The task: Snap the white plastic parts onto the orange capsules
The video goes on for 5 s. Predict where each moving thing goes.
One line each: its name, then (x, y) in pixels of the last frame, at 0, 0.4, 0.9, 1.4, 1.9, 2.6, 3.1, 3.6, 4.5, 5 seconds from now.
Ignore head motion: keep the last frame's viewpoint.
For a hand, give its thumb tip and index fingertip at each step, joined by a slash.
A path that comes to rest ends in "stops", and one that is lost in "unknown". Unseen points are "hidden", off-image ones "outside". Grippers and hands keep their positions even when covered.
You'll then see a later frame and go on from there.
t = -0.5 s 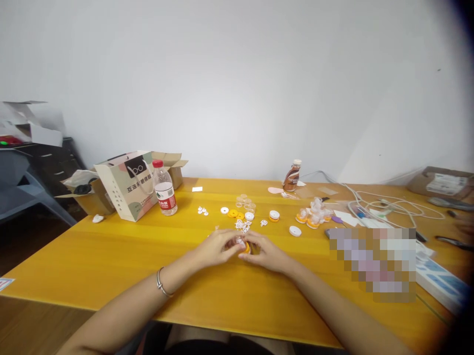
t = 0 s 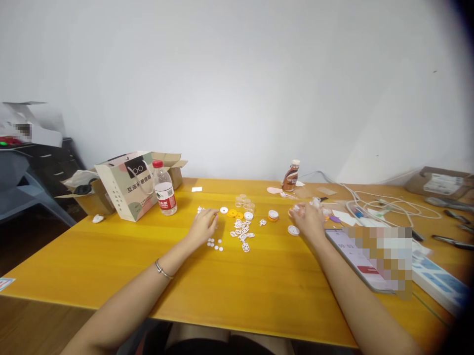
small white hub disc: hidden (203, 211) (216, 216) (244, 238) (247, 265) (247, 265) (247, 265) (246, 262) hidden hidden
orange capsule base disc: (233, 213) (233, 213) (233, 213) (233, 213) (237, 213) (247, 265) (247, 265) (246, 261) stops
left hand: (217, 218)/(221, 213) (202, 213)/(204, 211) (216, 220)/(220, 218) (245, 241)/(246, 239) (235, 215)/(234, 213) (226, 230)/(226, 230) (219, 224)/(218, 226) (222, 227)/(221, 230) (243, 262)/(242, 264) (242, 259)/(244, 257)
right hand: (292, 210)/(297, 206) (290, 214)/(297, 208) (284, 208)/(285, 199) (275, 214)/(272, 208) (272, 215)/(269, 211) (262, 224)/(269, 231) (250, 277)/(251, 259) (246, 274)/(244, 255) (245, 271)/(246, 257) (246, 270)/(246, 259)

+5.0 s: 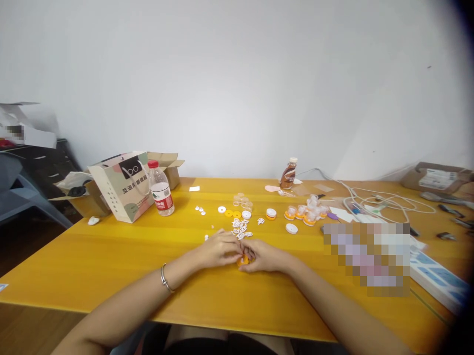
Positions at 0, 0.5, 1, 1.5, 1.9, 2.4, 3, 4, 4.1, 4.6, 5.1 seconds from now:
orange capsule base disc: (244, 259) (245, 259) (245, 253) (244, 237) (242, 237) (241, 237) (242, 236) (238, 244) (238, 245) (239, 243) (240, 239)
left hand: (240, 258)/(242, 256) (242, 263)/(239, 261) (244, 258)/(240, 255) (217, 241)/(218, 239) (220, 240)/(220, 242) (234, 243)/(236, 244) (217, 255)/(219, 249) (236, 240)/(240, 244) (237, 240)/(240, 244) (238, 242)/(236, 232) (247, 217)/(248, 215)
right hand: (244, 269)/(244, 258) (245, 269)/(242, 258) (240, 265)/(240, 255) (244, 241)/(239, 231) (242, 243)/(236, 229) (241, 244)/(235, 231) (242, 241)/(237, 231) (235, 247)/(239, 236) (235, 247)/(238, 237) (236, 249)/(238, 240) (244, 249)/(242, 234)

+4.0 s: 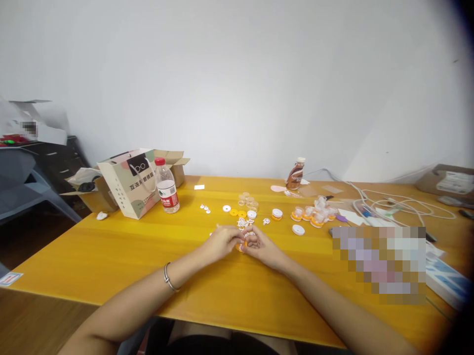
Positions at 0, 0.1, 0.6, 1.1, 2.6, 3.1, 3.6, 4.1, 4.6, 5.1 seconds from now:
orange capsule base disc: (244, 244) (243, 245) (244, 243) (246, 239) (249, 233) (247, 239) (247, 241) (247, 238) (244, 239) hidden
white round cap: (252, 214) (252, 214) (252, 214) (252, 214) (243, 233) (242, 239) stops
left hand: (241, 240)/(246, 243) (242, 240)/(246, 244) (243, 241)/(241, 231) (252, 217)/(253, 215) (238, 237)/(250, 227) (235, 242)/(249, 235) (237, 242)/(253, 233) (237, 241)/(251, 231) (241, 243)/(249, 232) (243, 248)/(250, 233)
right hand: (241, 247)/(244, 235) (241, 247)/(244, 236) (241, 249)/(243, 240) (249, 249)/(247, 234) (246, 240)/(244, 228) (247, 242)/(242, 236) (245, 247)/(242, 237) (244, 244)/(242, 235) (249, 235)/(242, 239) (256, 225)/(254, 234)

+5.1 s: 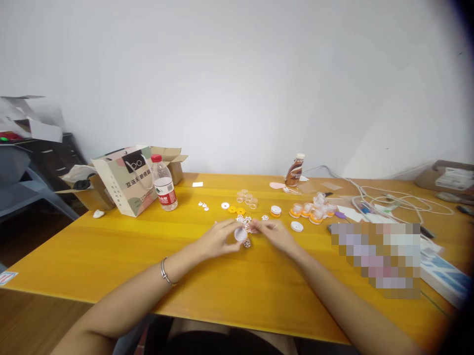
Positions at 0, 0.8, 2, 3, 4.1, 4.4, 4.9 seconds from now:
white round cap: (241, 235) (240, 260) stops
white perforated wheel: hidden (252, 231) (246, 226) (243, 232) stops
left hand: (241, 245)/(248, 230) (241, 239)/(250, 233) (240, 225)/(240, 221) (237, 227)/(244, 220) (241, 236)/(242, 229) stops
right hand: (254, 222)/(252, 231) (255, 228)/(250, 229) (244, 232)/(243, 228) stops

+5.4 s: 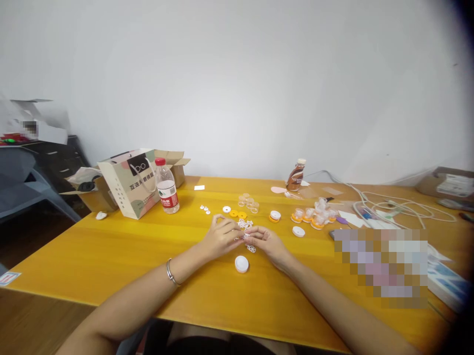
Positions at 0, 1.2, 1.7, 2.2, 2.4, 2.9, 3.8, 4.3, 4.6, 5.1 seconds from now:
white round cap: (241, 263) (241, 263) (241, 263) (241, 263) (241, 263) (242, 260) (242, 261) (246, 243) (246, 240) (248, 237)
white perforated wheel: (244, 236) (238, 228) (243, 235) (245, 236) (244, 233) (242, 253) (242, 257) (245, 242) (246, 239) hidden
white perforated wheel: (246, 236) (251, 230) (249, 236) (247, 236) (245, 233) (242, 254) (242, 258) (245, 242) (246, 239) hidden
clear plastic dome: hidden hidden hidden hidden hidden hidden hidden hidden (243, 200) (245, 231)
left hand: (244, 240)/(244, 235) (240, 232)/(241, 226) (243, 236)/(248, 231) (245, 239)/(249, 229) (244, 233)/(245, 230) (243, 256)/(248, 253) (244, 259)/(250, 259) (238, 206)/(237, 199) (247, 201)/(245, 196) (243, 230)/(243, 221)
right hand: (247, 239)/(248, 234) (248, 233)/(248, 227) (247, 239)/(244, 231) (248, 235)/(248, 233) (249, 233)/(247, 228) (243, 268)/(238, 251) (243, 269)/(242, 256) (245, 249)/(244, 239) (245, 247)/(244, 237) (245, 240)/(242, 233)

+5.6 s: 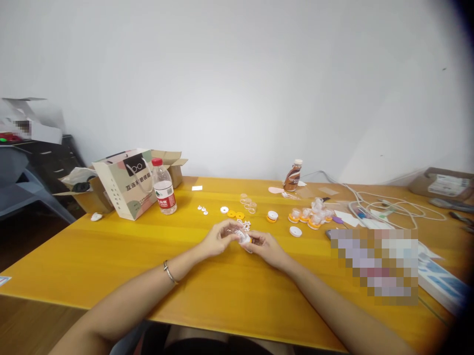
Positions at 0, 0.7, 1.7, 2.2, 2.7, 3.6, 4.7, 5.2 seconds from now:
white round cap: (245, 241) (246, 236) (245, 244) (297, 212) hidden hidden hidden hidden
clear plastic dome: (241, 236) (241, 231) (241, 239) (296, 208) hidden hidden hidden hidden
small white hub disc: hidden hidden hidden hidden hidden (203, 210) (237, 257) (236, 255)
left hand: (242, 236)/(242, 228) (239, 238)/(244, 221) (242, 242)/(245, 236) (233, 226)/(236, 221) (224, 219)/(227, 216) (203, 210)/(205, 210) (240, 259)/(243, 260) (227, 212)/(228, 207)
right hand: (243, 243)/(238, 242) (244, 240)/(238, 237) (243, 249)/(240, 245) (290, 208)/(294, 205) unknown

